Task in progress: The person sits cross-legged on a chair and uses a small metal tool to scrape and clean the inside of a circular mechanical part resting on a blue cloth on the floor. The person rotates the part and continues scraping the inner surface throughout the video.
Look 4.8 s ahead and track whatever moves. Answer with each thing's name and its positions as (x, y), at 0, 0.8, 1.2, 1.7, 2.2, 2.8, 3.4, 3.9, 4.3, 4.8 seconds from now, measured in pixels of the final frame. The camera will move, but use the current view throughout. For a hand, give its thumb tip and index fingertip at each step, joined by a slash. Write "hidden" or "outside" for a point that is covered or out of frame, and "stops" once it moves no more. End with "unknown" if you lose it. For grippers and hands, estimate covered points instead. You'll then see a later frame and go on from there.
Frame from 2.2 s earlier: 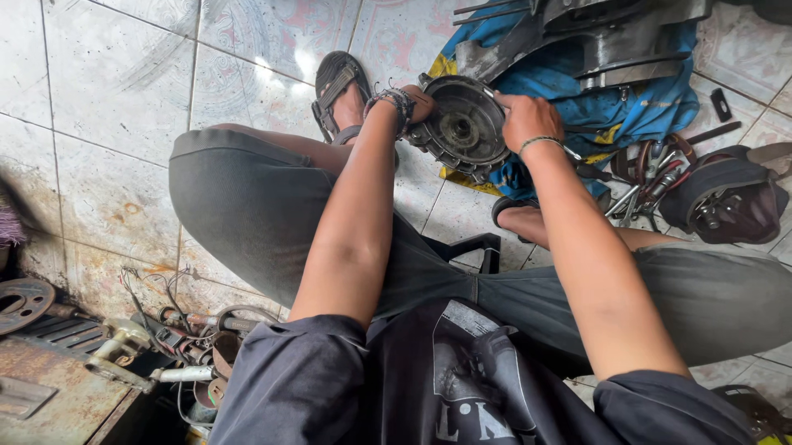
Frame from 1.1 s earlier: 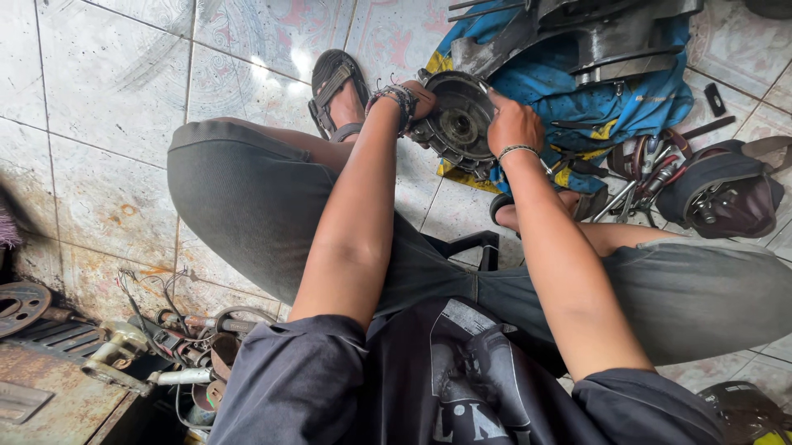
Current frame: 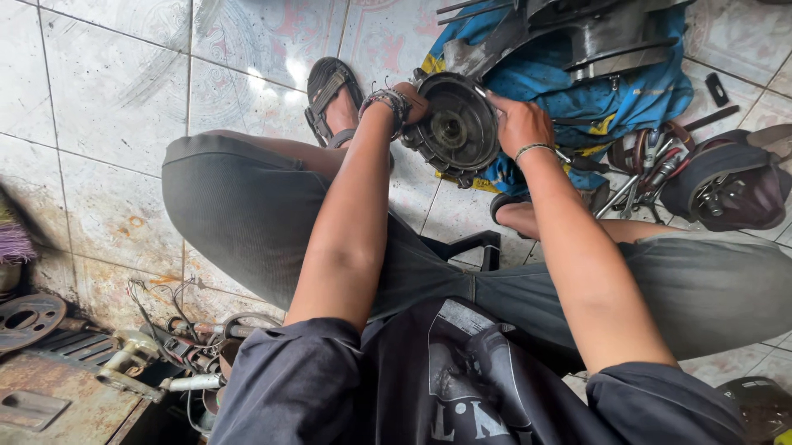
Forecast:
round finned metal housing: (454, 127) (455, 128) (455, 126) (456, 127) (457, 129) (453, 127) (456, 125) (464, 125) (467, 133) (464, 142)
thin metal scraping tool: (491, 100) (483, 93) (479, 90) (494, 98) (479, 90) (491, 107) (493, 104) (508, 125) (513, 85) (519, 155)
left hand: (415, 104)/(412, 111) (415, 113)/(411, 121) (432, 108)/(416, 117) (410, 109)/(406, 119) (413, 118)/(410, 124) (418, 110)/(411, 117) (413, 112)/(411, 124) (411, 114)/(418, 117) (421, 118)/(422, 119) (429, 134)/(430, 131)
right hand: (505, 111)/(487, 96) (493, 106)/(477, 87) (490, 103)/(474, 84) (506, 111)/(491, 92) (492, 105)/(477, 86) (497, 111)/(487, 100) (500, 114)/(493, 95) (514, 131)/(506, 115) (521, 97)/(515, 76) (531, 171)/(516, 152)

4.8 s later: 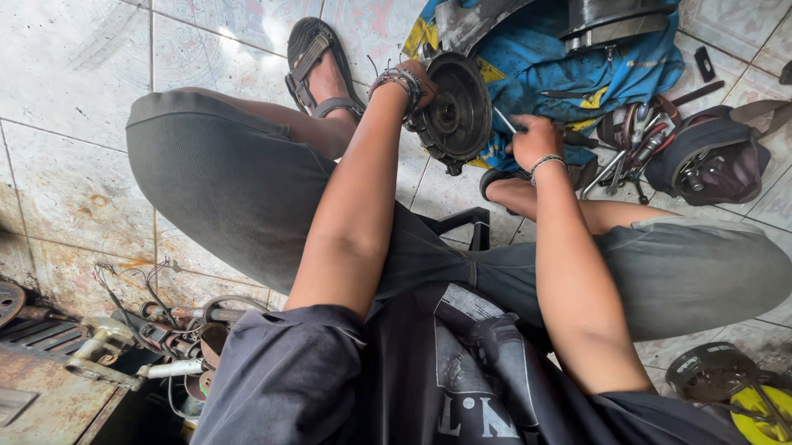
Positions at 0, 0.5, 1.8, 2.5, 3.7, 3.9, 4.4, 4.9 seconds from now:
round finned metal housing: (452, 110) (453, 111) (478, 124) (473, 124) (484, 123) stops
thin metal scraping tool: (509, 124) (501, 136) (505, 132) (502, 136) (529, 148) (525, 145) (523, 136) (522, 126)
left hand: (415, 102)/(415, 98) (433, 93)/(417, 78) (486, 72)/(455, 71) (467, 101)/(437, 87) (466, 96)/(447, 95) (469, 97)/(449, 99) (470, 104)/(449, 100) (472, 107)/(452, 103)
right hand: (522, 139)/(506, 120) (508, 146)/(493, 126) (507, 139)/(504, 131) (505, 143)/(504, 135) (524, 157)/(524, 149) (529, 154)/(524, 142) (532, 138)/(527, 128) (527, 133)/(522, 123)

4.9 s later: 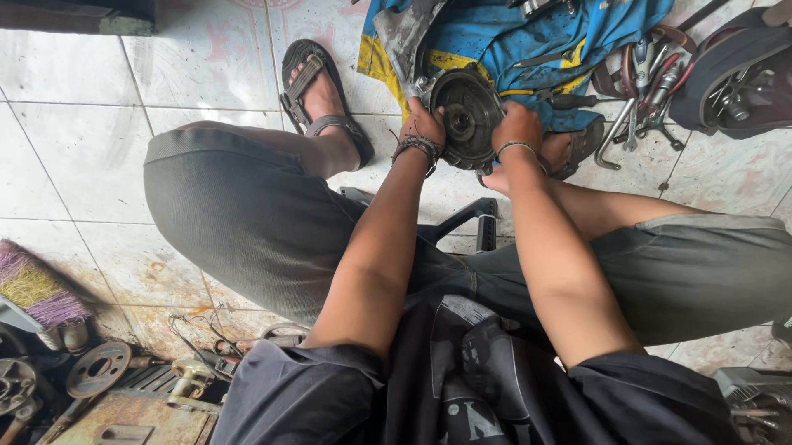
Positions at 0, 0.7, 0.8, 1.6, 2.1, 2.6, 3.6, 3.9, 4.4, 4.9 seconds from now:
thin metal scraping tool: (502, 110) (511, 126) (512, 129) (505, 129) (503, 125) (504, 122) (502, 117) (502, 114) (501, 115) (498, 109)
right hand: (507, 116)/(502, 106) (515, 134)/(509, 117) (511, 138)/(508, 120) (505, 136)/(505, 118) (503, 131)/(502, 115) (504, 127)/(502, 110) (501, 122)/(497, 106) stops

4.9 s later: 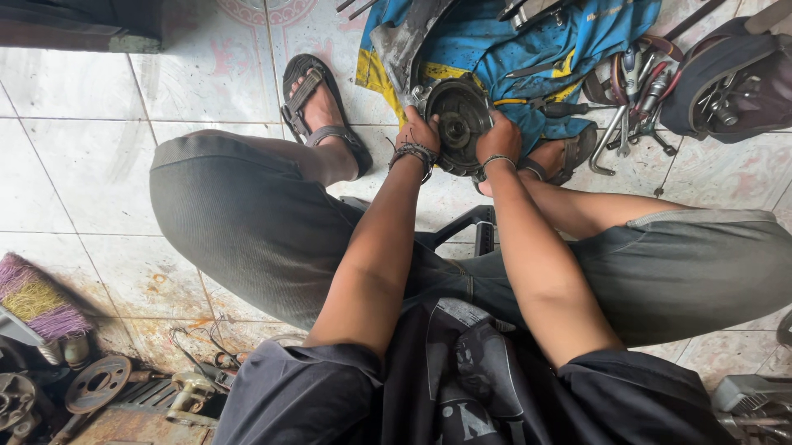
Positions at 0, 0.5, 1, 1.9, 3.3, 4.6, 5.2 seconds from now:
thin metal scraping tool: (491, 119) (488, 115) (489, 116) (486, 116) (473, 103) (492, 112) (501, 103)
left hand: (436, 115)/(419, 119) (436, 116)/(419, 119) (435, 115)/(417, 117) (435, 116)/(416, 117) (436, 116)/(417, 116) (440, 112)/(424, 118) (434, 97)/(416, 101)
right hand: (493, 126)/(488, 109) (491, 121)/(484, 103) (492, 123)/(486, 104) (490, 123)/(484, 104) (480, 113)/(470, 92) (498, 117)/(488, 102) (512, 109)/(497, 100)

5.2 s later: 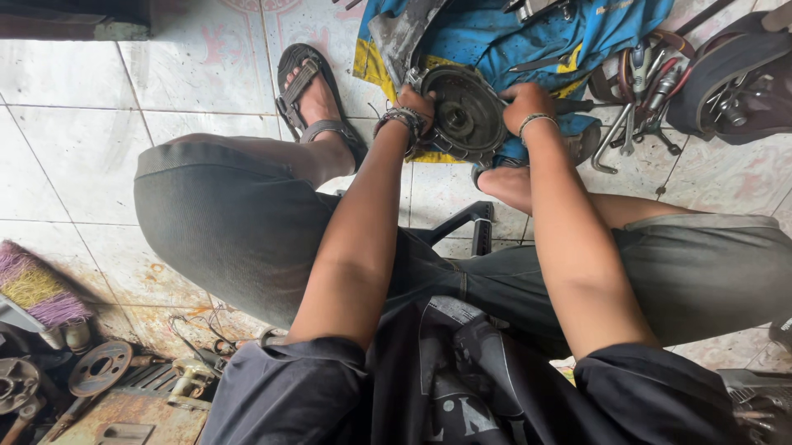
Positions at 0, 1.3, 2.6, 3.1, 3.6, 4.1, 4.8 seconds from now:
thin metal scraping tool: (501, 100) (493, 88) (480, 85) (491, 90) (483, 92) (487, 90) (493, 89)
left hand: (433, 92)/(415, 95) (432, 107)/(437, 92) (433, 89)/(410, 98) stops
right hand: (512, 108)/(497, 97) (505, 97)/(487, 84) (486, 88)/(473, 83) (497, 92)/(486, 87) (485, 93)/(476, 84) (491, 93)/(480, 82) (498, 87)/(485, 83)

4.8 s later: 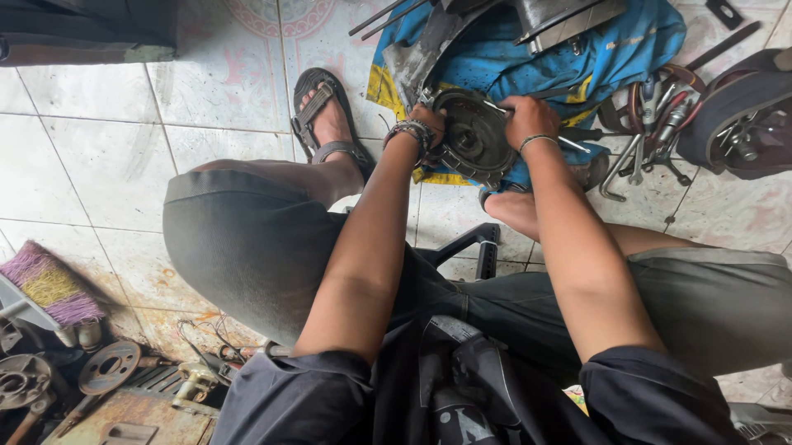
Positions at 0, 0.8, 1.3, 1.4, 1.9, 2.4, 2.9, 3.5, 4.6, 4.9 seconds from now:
round finned metal housing: (471, 133) (470, 133) (453, 144) (471, 125) (512, 150) (464, 141) (452, 137) (454, 138) (457, 134) (456, 131)
thin metal scraping tool: (505, 112) (512, 126) (530, 167) (540, 161) (588, 129) (552, 123) (524, 118) (494, 142) (499, 146) (480, 110)
left hand: (445, 108)/(423, 116) (444, 107)/(425, 116) (453, 103)/(438, 100) (439, 61)/(436, 72) (438, 93)/(417, 103) (447, 116)/(442, 130) (431, 126)/(415, 130) (432, 120)/(413, 132) (433, 109)/(415, 126) (434, 109)/(416, 126)
right hand: (509, 111)/(497, 107) (498, 133)/(512, 135) (443, 173)/(471, 162) (478, 140)/(501, 140) (552, 128)/(547, 133) (439, 165)/(458, 163) (524, 132)/(515, 126) (501, 157)/(495, 142) (508, 158)/(504, 154) (492, 128)/(481, 119)

